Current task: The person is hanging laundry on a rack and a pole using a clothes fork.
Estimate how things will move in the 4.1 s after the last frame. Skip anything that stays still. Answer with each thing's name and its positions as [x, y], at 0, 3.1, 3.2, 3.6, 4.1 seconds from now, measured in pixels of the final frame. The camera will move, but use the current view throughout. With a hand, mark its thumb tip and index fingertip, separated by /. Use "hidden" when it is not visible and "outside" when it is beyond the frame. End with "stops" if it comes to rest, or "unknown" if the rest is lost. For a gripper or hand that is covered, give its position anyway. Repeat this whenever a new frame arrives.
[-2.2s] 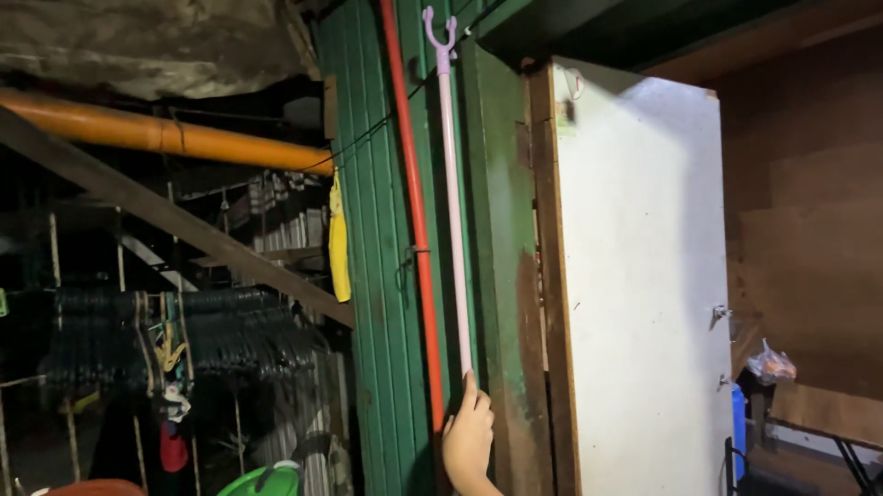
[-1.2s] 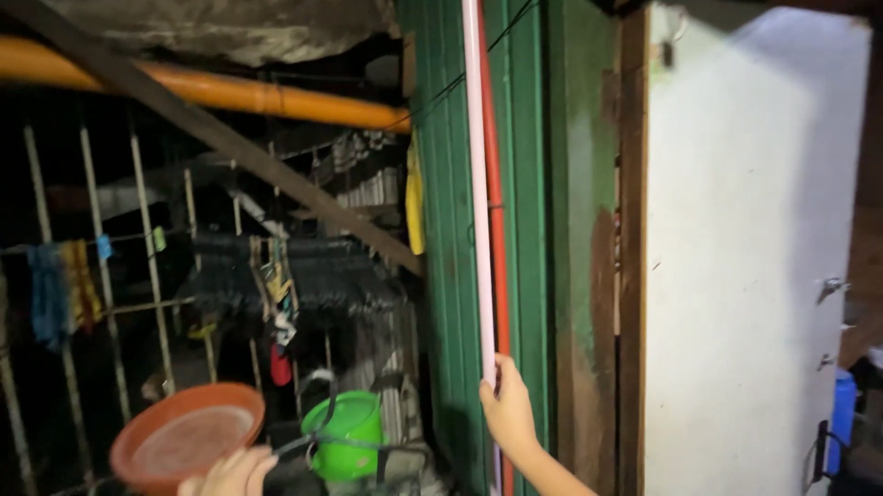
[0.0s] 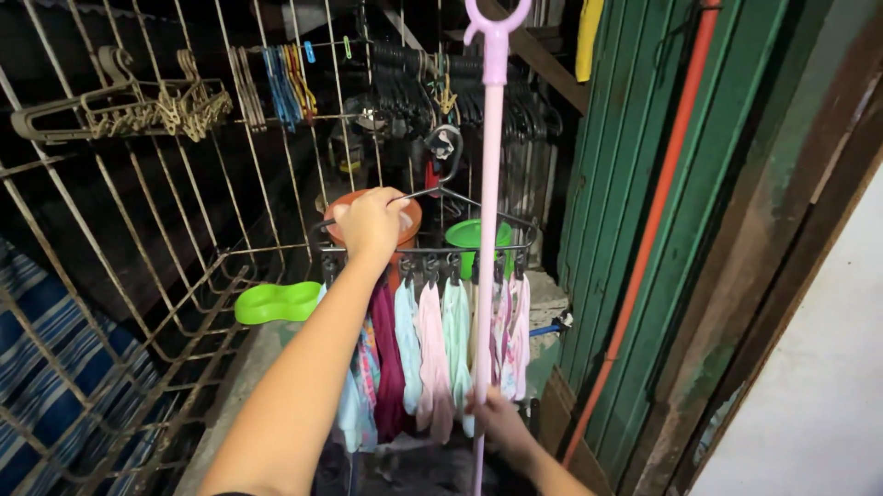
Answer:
pink clothes fork pole: [486, 276] hidden [484, 253] [476, 284] [485, 282]
black clip hanger with underwear: [425, 317] [462, 214] [464, 216] [449, 211] [465, 222]
left hand: [404, 199]/[402, 202] [414, 42]/[409, 49] [416, 49]/[411, 55] [407, 48]/[402, 54] [417, 62]/[414, 59]

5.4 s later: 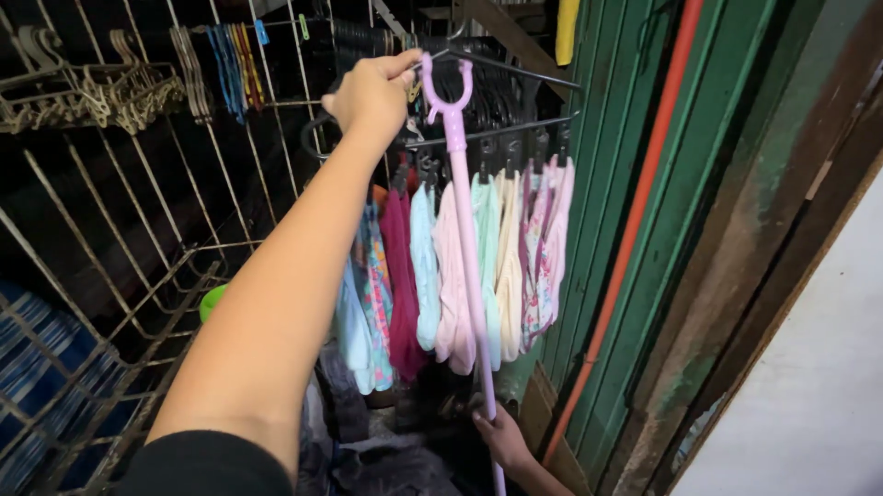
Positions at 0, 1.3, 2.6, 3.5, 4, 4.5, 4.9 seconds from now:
pink clothes fork pole: [473, 282] [476, 285] [448, 248] [455, 114] [443, 77] [434, 43] outside
black clip hanger with underwear: [448, 227] [453, 240] [413, 119] outside outside outside outside
left hand: [409, 69]/[415, 56] [418, 92]/[424, 74] [469, 408]/[441, 377] [459, 312]/[445, 285] [457, 208]/[437, 174] [452, 174]/[419, 128] [441, 165]/[424, 125]
right hand: [474, 412]/[474, 410] [477, 424]/[483, 430] [445, 318]/[448, 332] [448, 119]/[433, 128] outside outside outside

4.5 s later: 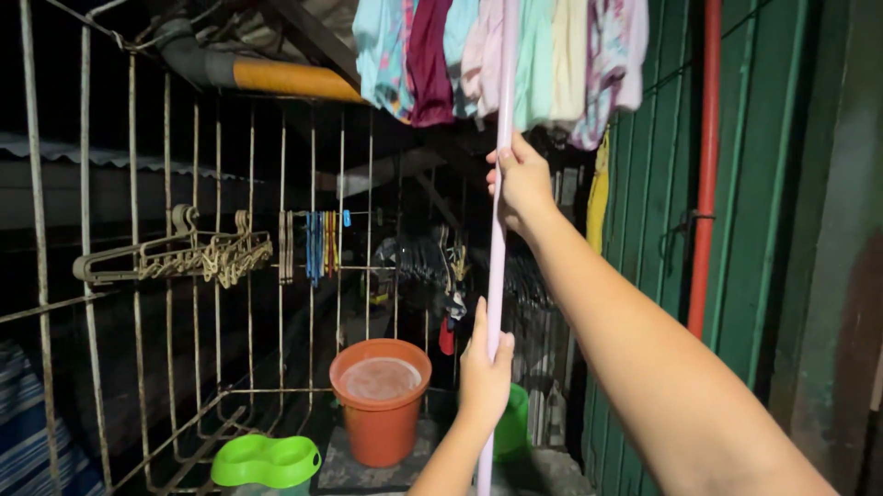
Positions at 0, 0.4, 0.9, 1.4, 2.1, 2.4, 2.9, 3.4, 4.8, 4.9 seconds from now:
pink clothes fork pole: [498, 241] [502, 209] [497, 152] [492, 86] [515, 63] [523, 57] [522, 64] [501, 88] [501, 111] [504, 112]
black clip hanger with underwear: [497, 48] outside outside outside outside outside outside outside outside outside
left hand: [506, 339]/[481, 300] [497, 331]/[484, 297] [499, 275]/[489, 246] [494, 223]/[484, 199] [510, 161]/[498, 130] [520, 143]/[507, 112] [531, 161]/[519, 134] [508, 166]/[498, 142] [510, 168]/[515, 160] [512, 169]/[515, 159]
right hand: [502, 146]/[502, 124] [510, 97]/[507, 73] [489, 130]/[510, 81] [491, 115]/[504, 73] [512, 45]/outside [521, 26]/outside [516, 51]/[523, 11] [491, 107]/[499, 56] [493, 124]/[504, 90] [494, 126]/[505, 91]

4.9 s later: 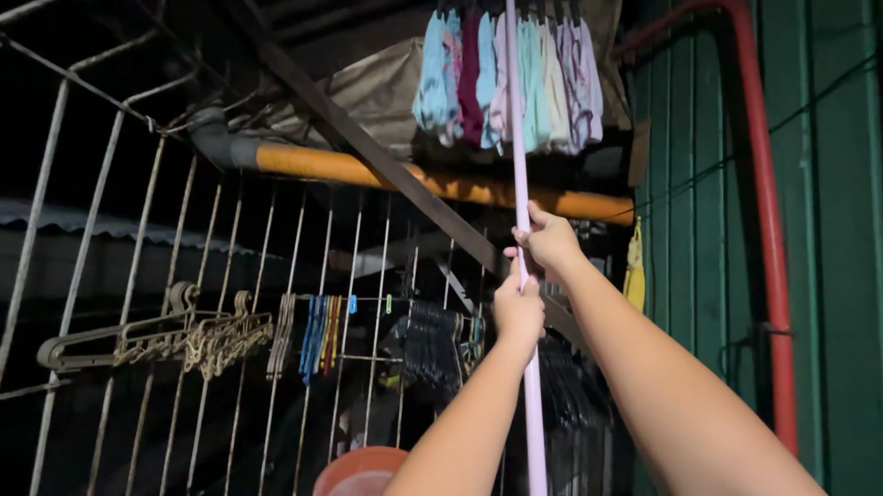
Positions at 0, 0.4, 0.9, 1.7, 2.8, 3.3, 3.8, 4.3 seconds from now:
pink clothes fork pole: [523, 220] [525, 237] [541, 334] outside outside outside outside outside
left hand: [531, 277]/[534, 266] [536, 296]/[526, 269] [551, 424]/[540, 404] outside outside outside outside outside
right hand: [513, 233]/[523, 200] [520, 251]/[530, 214] [539, 386]/[539, 369] outside outside outside outside outside

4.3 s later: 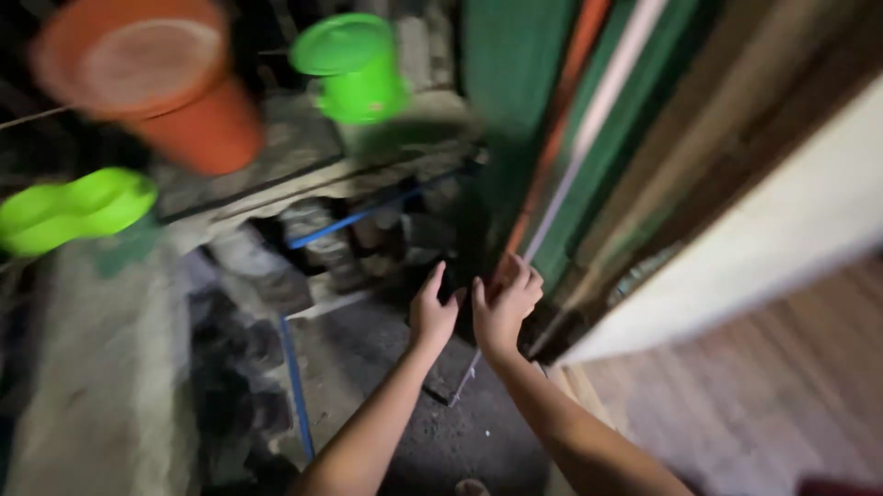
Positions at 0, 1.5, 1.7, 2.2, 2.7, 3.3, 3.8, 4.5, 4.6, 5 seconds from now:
left hand: [458, 291]/[440, 261] outside outside outside outside outside outside outside unknown
right hand: [477, 280]/[514, 253] outside outside outside outside outside outside outside outside unknown

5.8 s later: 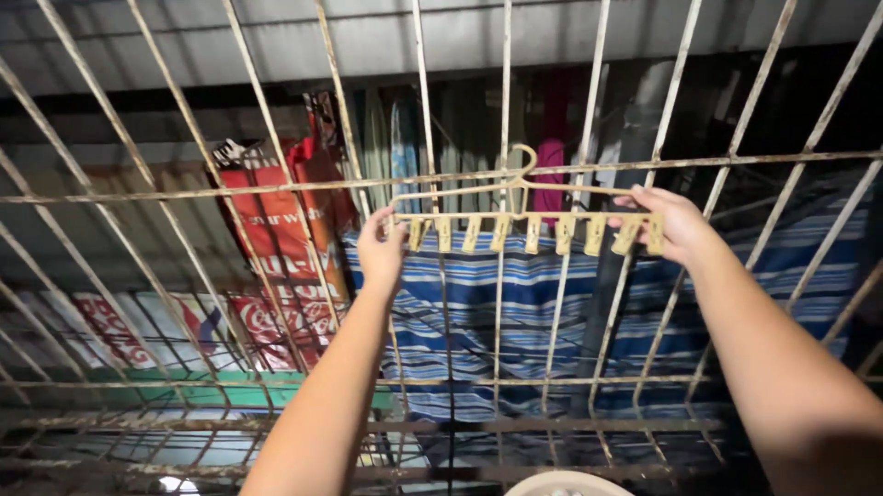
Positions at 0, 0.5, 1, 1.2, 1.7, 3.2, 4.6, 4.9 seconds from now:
beige clip hanger: [519, 209] [521, 212] [530, 211] [530, 233] stops
cream basin of laundry: [568, 486] [568, 486] [568, 486] [568, 486] [568, 486] outside outside outside
left hand: [403, 224]/[393, 210] [404, 240]/[390, 225] [406, 251]/[384, 230] [432, 283]/[399, 251] [450, 491]/[421, 452] outside/[433, 481] outside outside
right hand: [639, 187]/[623, 199] [638, 189]/[626, 183] [649, 198]/[648, 188] [662, 233]/[667, 222] [613, 489]/[621, 447] outside/[613, 486] [547, 458]/[539, 435] [545, 463]/[534, 438]

